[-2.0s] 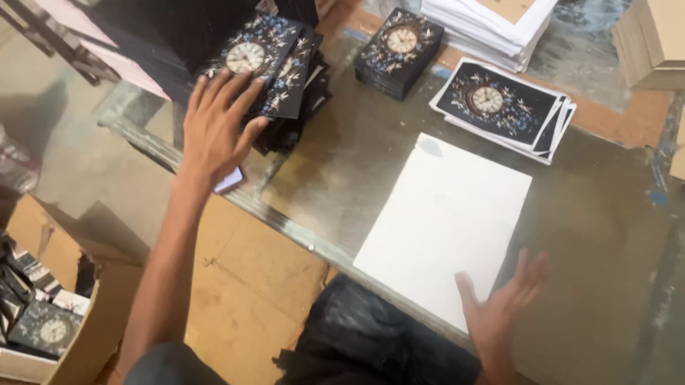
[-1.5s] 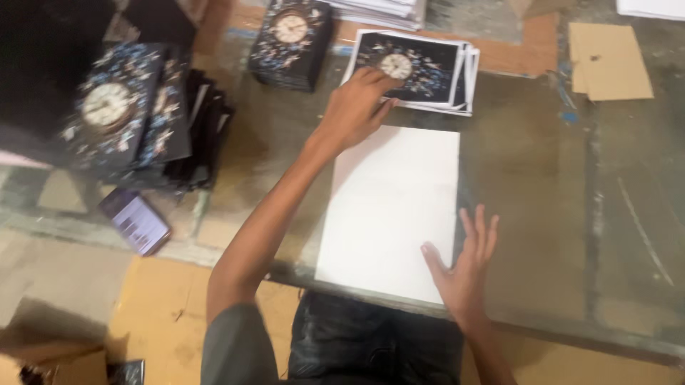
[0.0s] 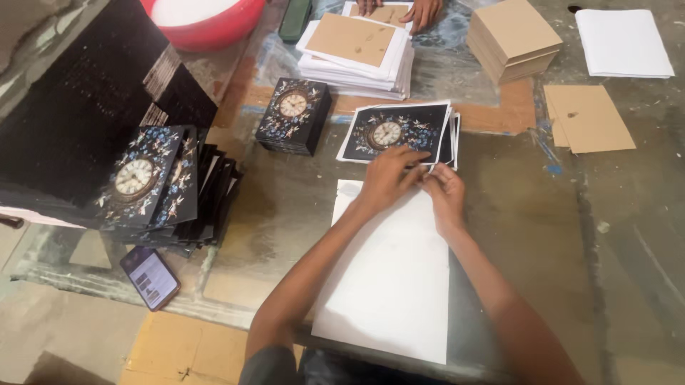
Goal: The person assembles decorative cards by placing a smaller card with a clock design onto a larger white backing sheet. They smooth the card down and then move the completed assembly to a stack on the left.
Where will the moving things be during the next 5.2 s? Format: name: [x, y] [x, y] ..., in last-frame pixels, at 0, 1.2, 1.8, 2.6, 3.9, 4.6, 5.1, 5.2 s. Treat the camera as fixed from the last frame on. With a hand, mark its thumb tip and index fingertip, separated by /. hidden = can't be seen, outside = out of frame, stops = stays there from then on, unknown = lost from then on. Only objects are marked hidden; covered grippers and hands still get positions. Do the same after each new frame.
clock-print cover with cardboard backing: [394, 133] [322, 58] [363, 125] [390, 329] [403, 262] [399, 260] [387, 265] [398, 272]
clock-print cover with cardboard backing: hidden [396, 124] [388, 132] [378, 143] stops
left hand: [420, 172]/[426, 157] [281, 69]/[291, 67] [280, 140]/[300, 122] [350, 318]/[385, 298] [371, 247]/[390, 225] [376, 255]/[392, 237] [364, 285]/[338, 230] [354, 282]/[328, 233]
right hand: [427, 176]/[423, 170] [436, 170]/[438, 158] [474, 162]/[439, 155] [447, 321]/[440, 298] [437, 249]/[424, 230] [400, 272]/[411, 229] [411, 281]/[441, 235] [411, 282]/[436, 239]

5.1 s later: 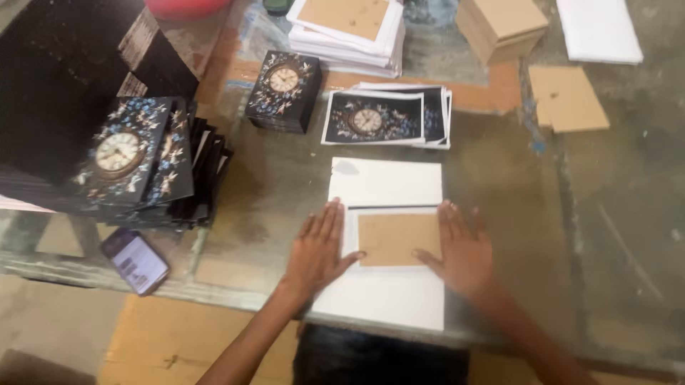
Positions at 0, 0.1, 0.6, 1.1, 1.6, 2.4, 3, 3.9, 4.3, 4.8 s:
clock-print cover with cardboard backing: [396, 238] [407, 245] [401, 252] [419, 210] [394, 269] [409, 242] [401, 236] [408, 235] [398, 242] [416, 264]
left hand: [377, 257]/[348, 207] [367, 255]/[338, 210] [395, 223]/[384, 214] [385, 234]/[371, 223] [360, 264]/[397, 233] [382, 231]/[392, 209] [381, 234]/[397, 208] [386, 237]/[361, 200] [393, 217]/[384, 224] [396, 213]/[396, 231]
right hand: [419, 253]/[446, 208] [419, 254]/[441, 212] [395, 270]/[417, 229] [426, 263]/[436, 235] [448, 265]/[443, 242] [440, 229]/[425, 218] [408, 245]/[407, 215] [427, 250]/[468, 207] [402, 273]/[458, 219] [455, 222]/[437, 224]

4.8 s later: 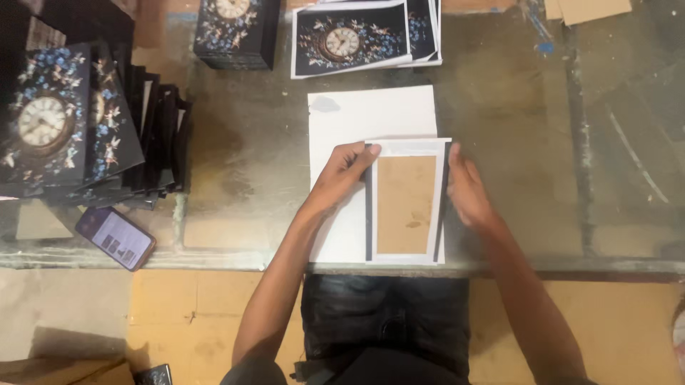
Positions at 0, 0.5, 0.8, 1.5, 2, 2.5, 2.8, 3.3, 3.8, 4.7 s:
clock-print cover with cardboard backing: [406, 201] [399, 196] [396, 203] [389, 211] [395, 217] [383, 223] [383, 220] [382, 223] [378, 219] [385, 210]
left hand: [379, 148]/[382, 168] [369, 144]/[380, 157] [369, 150]/[372, 162] [367, 141]/[387, 150] [378, 158]/[383, 168] [359, 171]/[364, 162] [367, 188]/[371, 155] [368, 193]/[374, 182] [395, 148]/[433, 133] [406, 157]/[390, 155]
right hand: [447, 150]/[427, 155] [429, 149]/[417, 157] [426, 160]/[415, 164] [422, 159]/[408, 165] [423, 159]/[410, 165] [417, 180]/[412, 165] [416, 175]/[413, 161] [396, 210]/[388, 180] [391, 210]/[389, 198] [384, 234]/[420, 146]

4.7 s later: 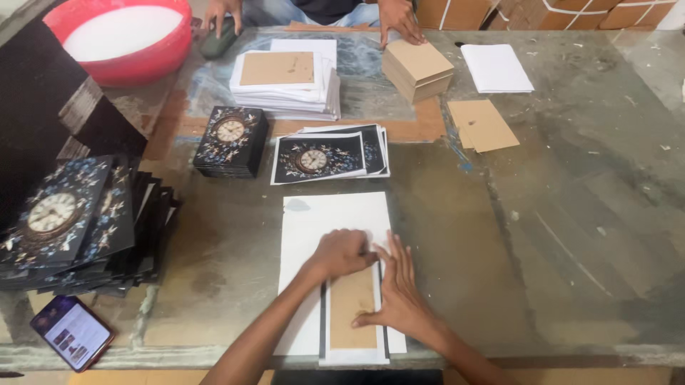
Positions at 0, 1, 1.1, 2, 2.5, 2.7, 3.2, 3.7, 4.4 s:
clock-print cover with cardboard backing: [353, 303] [399, 254] [400, 252] [364, 289] [366, 296] [365, 294] [361, 290] [349, 291] [345, 313]
left hand: [371, 253]/[357, 251] [331, 271]/[342, 258] [332, 275]/[345, 265] [328, 253]/[348, 257] [325, 251]/[344, 256] [325, 248]/[344, 257] [331, 248]/[338, 253] [326, 254]/[330, 246] [332, 287]/[341, 276]
right hand: [352, 326]/[381, 245] [411, 274]/[412, 248] [407, 274]/[410, 251] [399, 243]/[383, 247] [395, 245]/[386, 251] [394, 247]/[387, 252] [385, 246]/[384, 247] [372, 261]/[373, 249] [355, 303]/[347, 271]

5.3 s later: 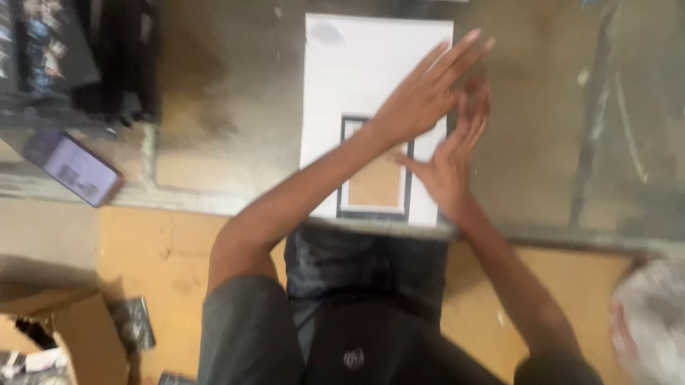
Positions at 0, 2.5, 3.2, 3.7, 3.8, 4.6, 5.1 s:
clock-print cover with cardboard backing: [377, 171] outside stops
clock-print cover with cardboard backing: outside outside outside outside outside [378, 179] [370, 133]
left hand: [437, 93]/[473, 74] [282, 186]/[281, 178] outside outside outside [355, 145]/[394, 115] [359, 131]/[356, 87]

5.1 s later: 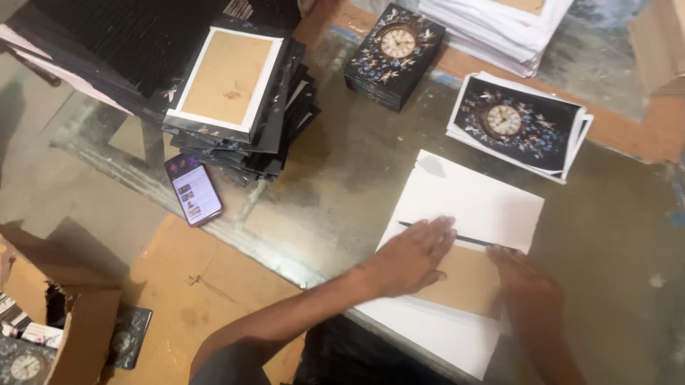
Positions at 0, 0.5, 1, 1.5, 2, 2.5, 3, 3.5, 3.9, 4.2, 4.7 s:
clock-print cover with cardboard backing: [455, 274] [451, 271] [442, 286] [440, 287] [418, 298] [455, 344] [456, 287] [459, 283] [467, 285] [460, 292] [451, 286]
left hand: [440, 265]/[449, 231] [443, 274]/[452, 249] [447, 289]/[447, 262] [406, 288]/[381, 234] [428, 256]/[410, 253] [437, 316]/[496, 277] [439, 256]/[449, 241] [427, 271]/[444, 252] [440, 267]/[448, 258] [430, 273]/[440, 261] [417, 286]/[395, 231]
right hand: [507, 275]/[496, 248] [464, 277]/[466, 255] [446, 297]/[484, 259] [449, 295]/[502, 264] [439, 306]/[498, 279] [477, 349]/[486, 325] [485, 281]/[486, 262] [474, 289]/[478, 270] [446, 293]/[466, 264] [464, 309]/[512, 276] [463, 309]/[524, 284]

